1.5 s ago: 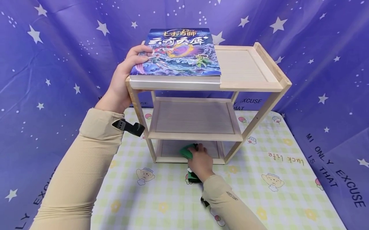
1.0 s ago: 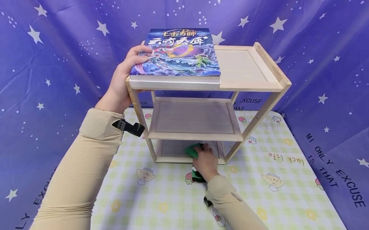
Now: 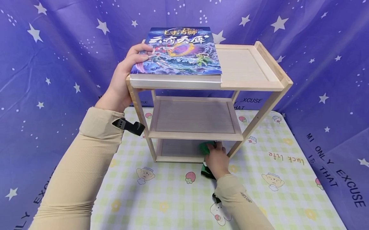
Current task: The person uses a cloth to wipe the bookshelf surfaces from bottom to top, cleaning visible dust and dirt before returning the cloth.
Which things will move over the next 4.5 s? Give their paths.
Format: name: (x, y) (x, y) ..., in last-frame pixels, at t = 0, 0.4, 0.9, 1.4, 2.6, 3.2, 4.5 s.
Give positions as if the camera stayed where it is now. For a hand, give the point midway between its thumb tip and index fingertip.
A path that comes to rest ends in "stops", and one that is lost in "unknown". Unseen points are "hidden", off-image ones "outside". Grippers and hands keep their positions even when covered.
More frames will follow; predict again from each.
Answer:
green cloth with black trim: (206, 148) (205, 148) (207, 147) (206, 147) (201, 148) (196, 149) (188, 153)
right hand: (213, 150) (214, 149) (216, 147) (217, 147) (212, 152) (206, 153) (196, 155)

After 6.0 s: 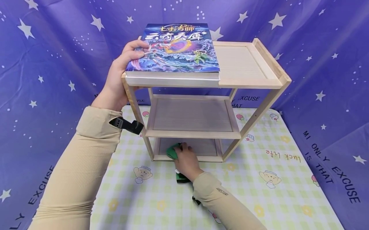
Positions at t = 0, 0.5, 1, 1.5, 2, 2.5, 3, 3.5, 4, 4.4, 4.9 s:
green cloth with black trim: (173, 153) (167, 153) (169, 154) (170, 156) (170, 160) (171, 161) (171, 163) (172, 158) (180, 140) (191, 124) (186, 122)
right hand: (180, 154) (174, 155) (175, 153) (177, 155) (177, 161) (177, 164) (179, 166) (181, 162) (190, 144) (201, 124) (193, 123)

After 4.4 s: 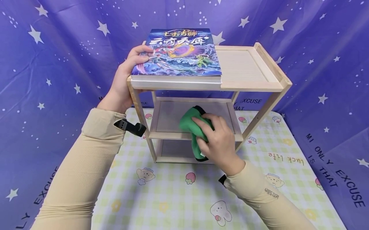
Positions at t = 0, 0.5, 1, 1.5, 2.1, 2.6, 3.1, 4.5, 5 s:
green cloth with black trim: (193, 126) (189, 124) (185, 127) (185, 126) (194, 125) (203, 124) (209, 124) (218, 123) (218, 123)
right hand: (203, 126) (195, 125) (183, 129) (186, 129) (196, 127) (205, 126) (213, 124) (226, 120) (224, 118)

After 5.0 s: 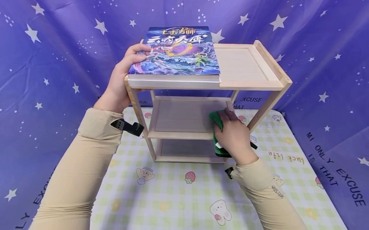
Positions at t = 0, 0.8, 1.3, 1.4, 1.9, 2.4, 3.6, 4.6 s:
green cloth with black trim: (217, 122) (208, 123) (200, 123) (199, 123) (195, 123) (191, 124) (183, 123) (177, 123)
right hand: (223, 118) (214, 122) (207, 122) (206, 122) (201, 122) (197, 123) (190, 123) (184, 124)

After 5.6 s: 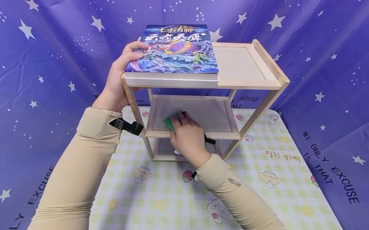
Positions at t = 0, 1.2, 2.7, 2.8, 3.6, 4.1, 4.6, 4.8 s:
green cloth with black trim: (170, 122) (164, 122) (154, 124) (153, 125) (153, 128) (153, 129) (155, 129) (158, 128)
right hand: (176, 123) (170, 122) (161, 124) (160, 124) (157, 132) (158, 133) (160, 132) (163, 131)

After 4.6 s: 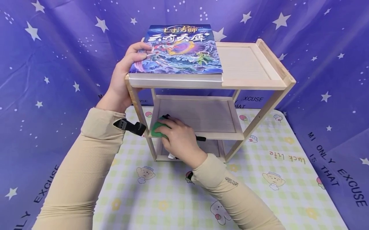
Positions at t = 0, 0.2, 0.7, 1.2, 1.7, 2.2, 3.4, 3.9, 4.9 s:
green cloth with black trim: (158, 129) (161, 128) (169, 127) (176, 126) (184, 126) (188, 126) (197, 124) (202, 124) (209, 123)
right hand: (163, 133) (166, 132) (175, 130) (181, 129) (189, 127) (195, 127) (205, 126) (208, 125) (215, 124)

